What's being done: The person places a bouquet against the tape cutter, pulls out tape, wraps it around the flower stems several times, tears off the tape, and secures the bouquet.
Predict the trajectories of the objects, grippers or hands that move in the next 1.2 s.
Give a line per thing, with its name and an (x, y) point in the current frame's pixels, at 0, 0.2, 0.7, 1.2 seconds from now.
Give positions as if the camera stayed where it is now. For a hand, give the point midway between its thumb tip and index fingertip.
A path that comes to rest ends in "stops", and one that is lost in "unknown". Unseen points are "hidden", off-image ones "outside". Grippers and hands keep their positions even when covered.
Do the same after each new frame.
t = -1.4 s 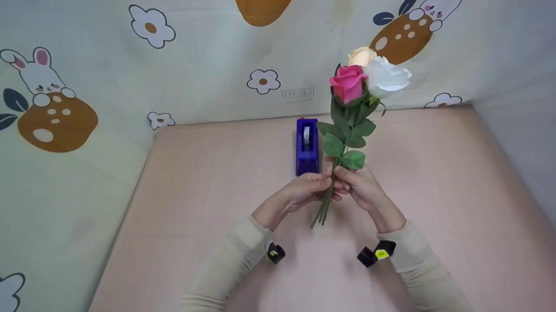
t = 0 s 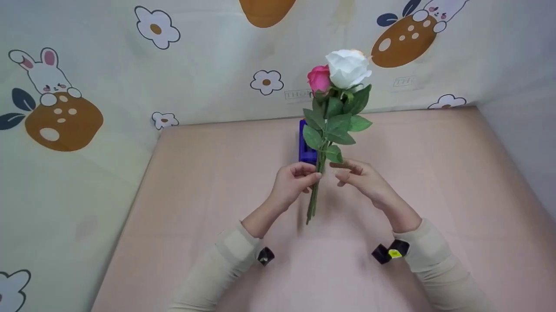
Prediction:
bouquet of roses: (330, 128) (302, 123) (250, 137) hidden
left hand: (315, 176) (295, 172) (248, 178) unknown
right hand: (332, 168) (363, 162) (416, 163) unknown

